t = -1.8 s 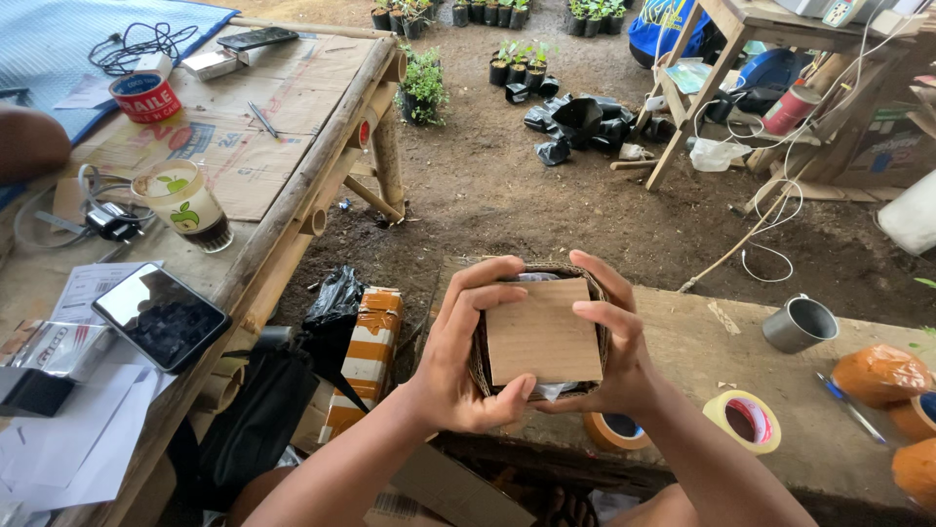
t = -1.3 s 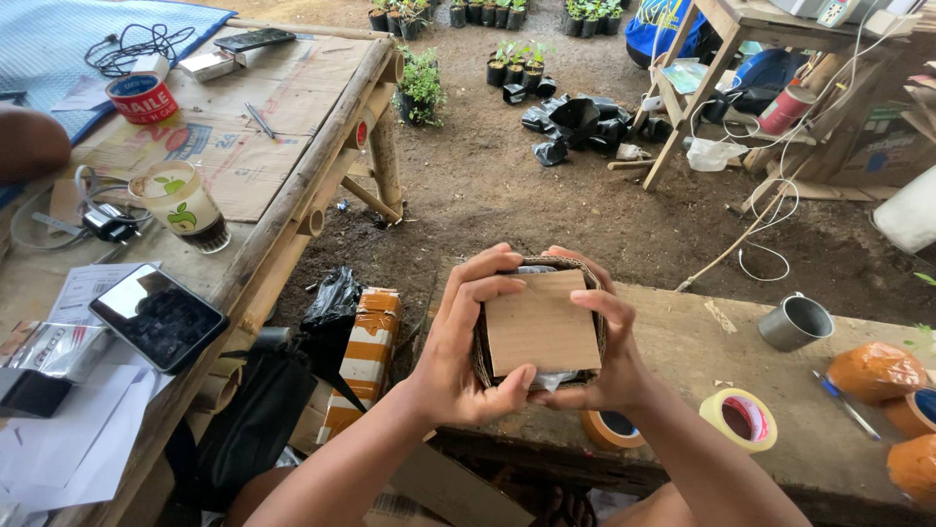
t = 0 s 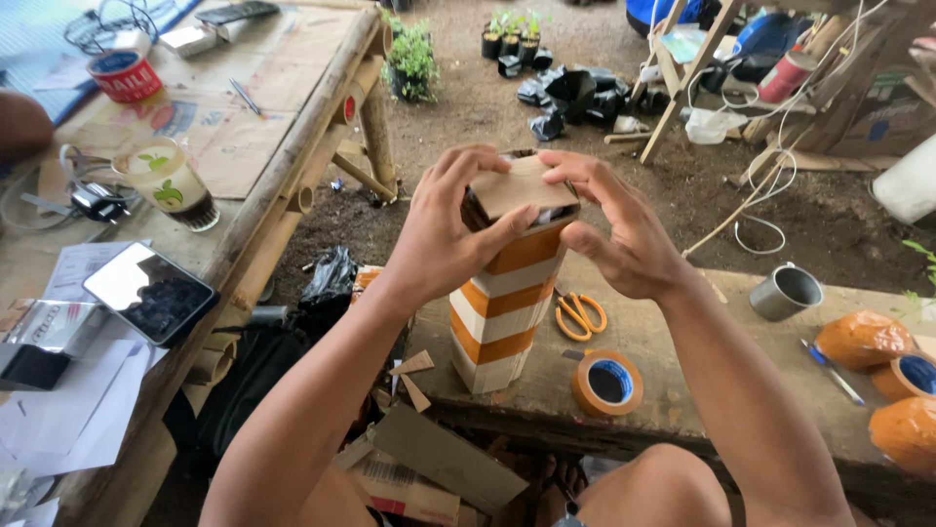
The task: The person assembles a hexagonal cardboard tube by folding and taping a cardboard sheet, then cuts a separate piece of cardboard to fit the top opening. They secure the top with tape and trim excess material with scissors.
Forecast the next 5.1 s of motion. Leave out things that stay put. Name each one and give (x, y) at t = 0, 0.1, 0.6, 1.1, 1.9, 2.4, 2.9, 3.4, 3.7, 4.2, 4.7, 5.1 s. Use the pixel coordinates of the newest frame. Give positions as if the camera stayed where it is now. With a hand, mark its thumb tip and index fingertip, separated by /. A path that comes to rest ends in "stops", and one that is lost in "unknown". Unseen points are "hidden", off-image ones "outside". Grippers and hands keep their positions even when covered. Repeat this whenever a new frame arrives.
orange tape roll with blue core: (605, 384) (605, 384) (605, 384) (605, 384) (662, 395) (644, 400) (640, 404) (633, 388) (625, 308) (584, 317) (591, 306) (590, 300)
left hand: (531, 218)/(501, 169) (529, 218)/(502, 167) (531, 212)/(493, 161) (455, 230)/(403, 172) (592, 449)/(603, 360) (608, 429)/(613, 400) (579, 332)/(581, 310) (529, 116)/(503, 128) (491, 69)/(478, 84) (490, 138)/(485, 161) (472, 109)/(461, 126) (478, 113)/(464, 129)
right hand: (566, 233)/(548, 174) (568, 211)/(550, 170) (623, 187)/(623, 158) (601, 385)/(614, 378) (692, 336)/(651, 350) (680, 312)/(607, 347) (604, 406)/(626, 375) (642, 416)/(629, 356) (685, 313)/(634, 271) (622, 316)/(592, 278) (625, 299)/(611, 269) (621, 291)/(603, 269)

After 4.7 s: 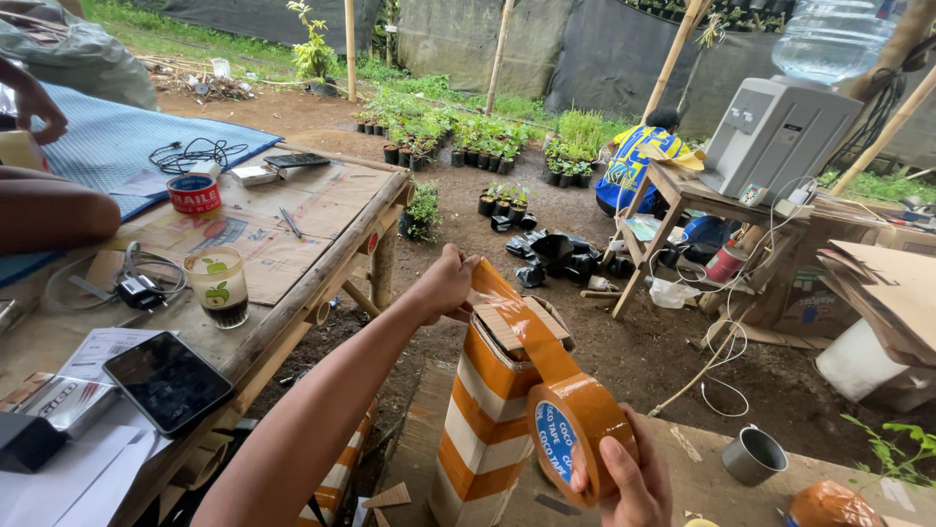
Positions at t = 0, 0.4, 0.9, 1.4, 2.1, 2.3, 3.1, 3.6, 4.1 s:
orange-striped cardboard tube: (491, 425) (491, 425) (490, 429) (498, 433) (466, 462) (475, 471) (481, 456) (470, 474) (469, 453)
square cardboard piece: (521, 322) (521, 322) (521, 322) (521, 322) hidden hidden (501, 336) (473, 337) (477, 336)
orange tape roll with blue core: (581, 441) (580, 435) (577, 439) (590, 438) (557, 424) (548, 453) (553, 480) (536, 498) (533, 479)
left hand: (479, 255)/(467, 267) (483, 259)/(469, 269) (491, 313)/(492, 332) (454, 320)/(487, 296) (503, 416)/(504, 316) (482, 402)/(493, 319) (483, 405)/(515, 339) (476, 402)/(520, 366) (483, 417)/(506, 349)
right hand: (609, 441)/(595, 410) (605, 431)/(587, 409) (604, 443)/(582, 418) (649, 446)/(592, 418) (601, 417)/(552, 406) (586, 462)/(543, 435) (558, 516)/(528, 488) (519, 511)/(494, 494) (530, 401)/(543, 307)

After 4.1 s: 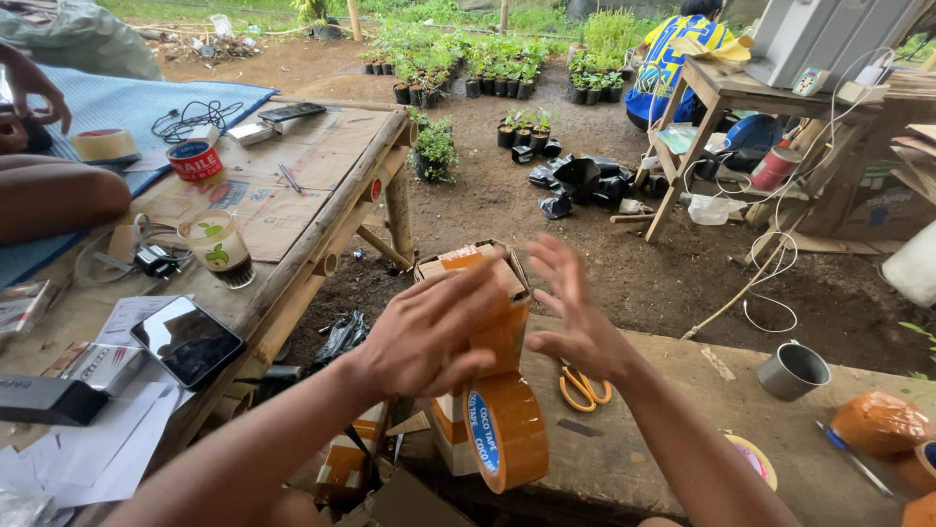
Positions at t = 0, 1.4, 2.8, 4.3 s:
orange-striped cardboard tube: (461, 388) (509, 334) (528, 309) (525, 320)
square cardboard piece: (471, 274) (546, 263) (545, 258) (553, 262)
orange tape roll with blue core: (506, 430) (506, 430) (531, 387) (519, 444)
small dark blade: (576, 427) hidden (666, 310) hidden
left hand: (487, 353)/(506, 284) (513, 263)/(511, 213) (575, 447)/(536, 341) (550, 499)/(552, 400)
right hand: (536, 334)/(550, 239) (548, 308)/(561, 231) (674, 319)/(671, 318) (538, 322)/(563, 256)

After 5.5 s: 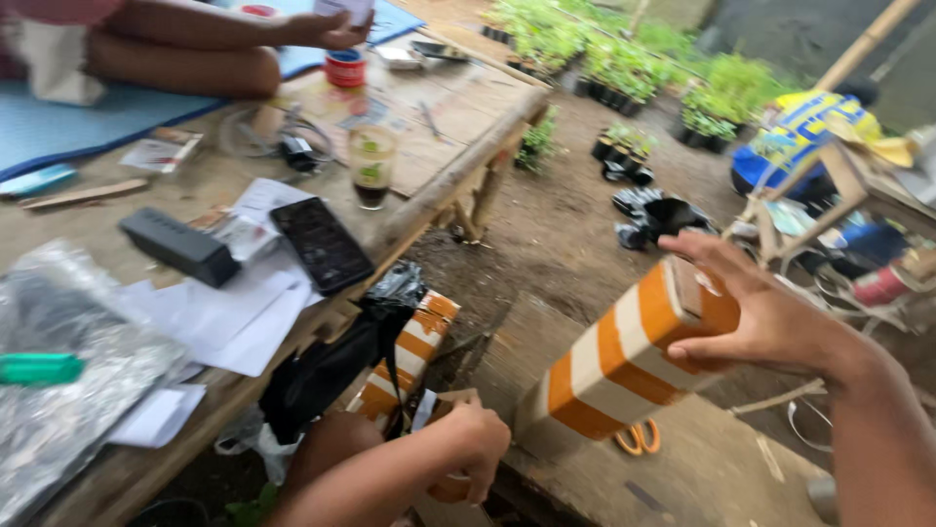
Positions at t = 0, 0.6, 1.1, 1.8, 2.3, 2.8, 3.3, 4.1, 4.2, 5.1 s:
orange-striped cardboard tube: (622, 363) (623, 347) (621, 347) (629, 374) (625, 380) (631, 353) (635, 341) (630, 351) stops
square cardboard piece: (698, 290) (695, 285) (692, 281) (702, 292) (704, 315) (709, 297) (720, 270) (788, 293) stops
orange tape roll with blue core: (450, 476) (458, 483) (457, 481) (452, 475) (443, 482) (436, 472) (482, 475) (679, 421) (697, 420) (717, 388)
left hand: (467, 500)/(468, 464) (473, 505)/(480, 465) (475, 503)/(482, 457) (469, 492)/(476, 450) (450, 514)/(455, 456) (444, 504)/(453, 444) (477, 516)/(534, 437) (699, 315)/(691, 263) (720, 235)/(720, 187) (653, 193)/(649, 189)
right hand: (668, 353)/(664, 244) (646, 267)/(678, 251) (690, 327)/(671, 242) (707, 373)/(663, 247) (683, 406)/(648, 277) (664, 366)/(656, 237) (717, 274)/(710, 205) (635, 466)/(665, 426) (674, 461)/(660, 422) (751, 383)/(709, 373)

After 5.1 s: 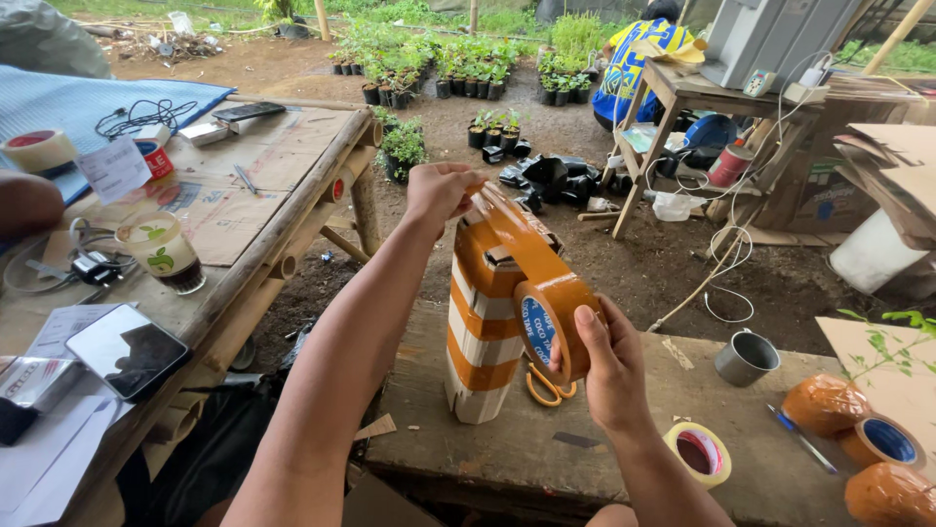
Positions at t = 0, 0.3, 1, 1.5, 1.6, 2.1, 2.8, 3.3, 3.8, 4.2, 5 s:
orange-striped cardboard tube: (487, 322) (485, 322) (487, 324) (493, 329) (495, 332) (503, 330) (494, 336) (485, 341) (477, 330) (474, 313) (480, 307)
square cardboard piece: (507, 230) (509, 242) (517, 243) (533, 236) (536, 235) (550, 230) (533, 229) (510, 239) (506, 240) (499, 241) (495, 242)
orange tape roll with blue core: (559, 328) (562, 342) (573, 337) (572, 321) (568, 327) (571, 335) (556, 348) (535, 358) (496, 375) stops
left hand: (479, 173)/(477, 170) (477, 205)/(477, 203) (436, 208)/(480, 201) (508, 298)/(536, 219) (499, 301)/(532, 227) (487, 282)/(518, 233) (498, 281)/(512, 244) (506, 293)/(524, 263) (487, 316)/(522, 266) (493, 261)/(489, 203) (515, 293)/(499, 203)
right hand: (588, 310)/(561, 315) (580, 334)/(558, 334) (587, 335)/(563, 329) (581, 327)/(559, 335) (576, 334)/(552, 338) (555, 336)/(534, 336) (548, 350)/(525, 349) (539, 340)/(515, 348) (517, 295)/(544, 198) (502, 313)/(520, 202) (554, 293)/(571, 264)

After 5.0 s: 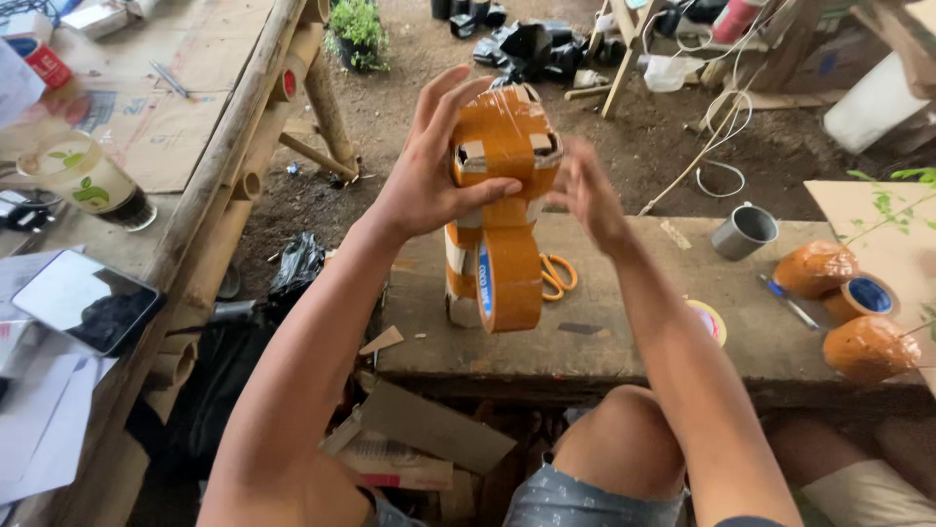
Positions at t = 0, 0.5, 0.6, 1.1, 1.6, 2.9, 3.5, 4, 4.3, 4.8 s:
orange-striped cardboard tube: (486, 212) (495, 195) (495, 195) (495, 195) (495, 195) (496, 186) (482, 212) (509, 216) (544, 228) (575, 264)
square cardboard piece: (503, 129) (499, 131) (499, 131) (499, 131) (499, 131) (509, 122) (496, 133) (534, 170) (581, 198) hidden
orange tape roll with blue core: (509, 280) (509, 280) (509, 280) (505, 284) (502, 263) (482, 319) (328, 214) (354, 230) (387, 242) (312, 293)
small dark blade: (581, 328) (581, 328) (568, 329) (566, 330) (591, 199) (553, 177) (565, 252) (574, 308) (574, 308) hidden
left hand: (516, 191)/(488, 82) (508, 214)/(497, 201) (506, 233)/(490, 222) (524, 333)/(504, 226) (542, 318)/(517, 220) (515, 355)/(502, 270) (417, 217)/(482, 114) (454, 255)/(519, 166) (478, 279)/(546, 188) (359, 343)/(293, 202)
right hand: (551, 186)/(567, 151) (574, 341)/(572, 325) (575, 338)/(572, 326) (576, 337)/(572, 322) (640, 217)/(630, 203) (522, 221)/(549, 149) (627, 245)/(609, 179) (607, 278)/(667, 183) (574, 285)/(571, 131) (774, 230)/(746, 198)

